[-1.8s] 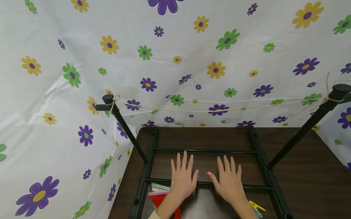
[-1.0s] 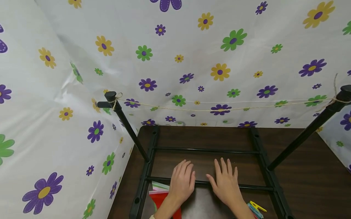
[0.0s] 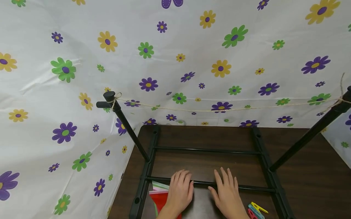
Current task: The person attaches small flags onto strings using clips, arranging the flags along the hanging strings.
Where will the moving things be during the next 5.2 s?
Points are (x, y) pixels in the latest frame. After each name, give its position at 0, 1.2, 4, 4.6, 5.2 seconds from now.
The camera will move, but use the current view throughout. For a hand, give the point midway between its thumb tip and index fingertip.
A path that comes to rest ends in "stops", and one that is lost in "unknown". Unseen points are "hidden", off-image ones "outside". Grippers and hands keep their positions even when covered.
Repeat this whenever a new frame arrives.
red triangular flag: (161, 201) (161, 201) (175, 206) (177, 202) (177, 202)
left hand: (195, 181) (185, 189) (183, 191) (184, 189) (182, 187)
right hand: (215, 180) (221, 189) unknown

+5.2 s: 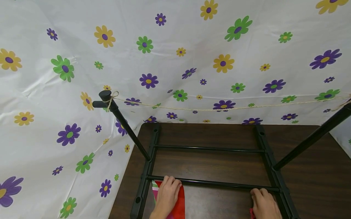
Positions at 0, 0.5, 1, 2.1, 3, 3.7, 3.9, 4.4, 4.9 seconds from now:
red triangular flag: (178, 201) (178, 201) (178, 201) (181, 202) (183, 201) (184, 201) (184, 201) (184, 197) (183, 196)
yellow clothespin: hidden hidden hidden hidden (253, 197) (250, 194) (250, 194) (248, 189) (247, 191)
left hand: (183, 187) (182, 186) (182, 186) (183, 185) (182, 184) (182, 184) (182, 184) (179, 182) (178, 181)
right hand: (255, 199) (253, 195) (254, 192) (256, 190) (248, 194) (251, 190) stops

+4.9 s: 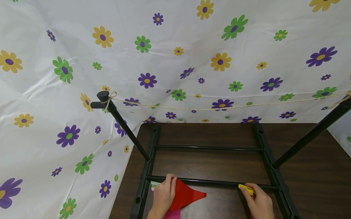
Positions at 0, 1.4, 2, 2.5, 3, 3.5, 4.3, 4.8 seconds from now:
red triangular flag: (183, 195) (186, 192) (186, 189) (187, 189) (187, 189) (186, 189) (189, 186) (187, 189)
yellow clothespin: (246, 189) (252, 189) (250, 187) (254, 184) (251, 183) (246, 184) stops
right hand: (248, 188) (253, 186) (251, 185) (258, 184) (255, 184) (249, 186) stops

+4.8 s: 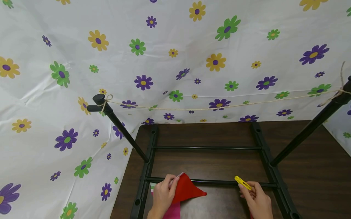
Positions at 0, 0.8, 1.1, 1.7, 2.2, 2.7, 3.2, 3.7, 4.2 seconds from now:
red triangular flag: (186, 189) (187, 189) (186, 188) (187, 187) (187, 187) (188, 187) (187, 187) (187, 184) (189, 182)
right hand: (247, 186) (247, 186) (247, 186) (247, 187) (247, 188) (246, 190) (248, 191) (250, 193) (255, 192)

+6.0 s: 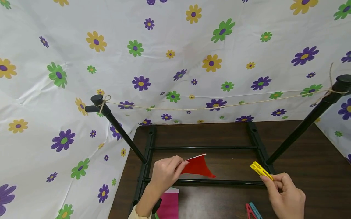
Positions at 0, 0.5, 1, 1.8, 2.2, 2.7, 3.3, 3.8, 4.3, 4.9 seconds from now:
red triangular flag: (196, 167) (199, 164) (201, 163) (202, 158) (202, 158) (202, 157) (201, 159) (209, 154) (220, 150) (226, 141)
yellow clothespin: (262, 171) (262, 165) (260, 165) (260, 166) (262, 166) (262, 167) (266, 165) (268, 160) (272, 154) (277, 148)
left hand: (188, 165) (187, 162) (190, 162) (190, 158) (190, 156) (190, 155) (191, 154) (198, 149) (206, 145) (211, 138)
right hand: (271, 178) (269, 172) (267, 170) (269, 167) (269, 172) (272, 173) (278, 172) (280, 167) (285, 161) (292, 156)

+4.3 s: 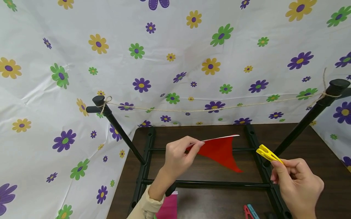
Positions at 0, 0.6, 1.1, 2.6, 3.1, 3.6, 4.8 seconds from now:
red triangular flag: (219, 150) (225, 141) (241, 135) (235, 129) (233, 126) (236, 130) (242, 121)
yellow clothespin: (269, 155) (274, 148) (280, 145) (283, 126) (283, 122) (286, 118) (288, 107)
left hand: (205, 145) (210, 139) (223, 129) (219, 121) (216, 118) (218, 114) (224, 105)
right hand: (281, 162) (288, 156) (296, 153) (300, 134) (301, 130) (305, 127) (307, 116)

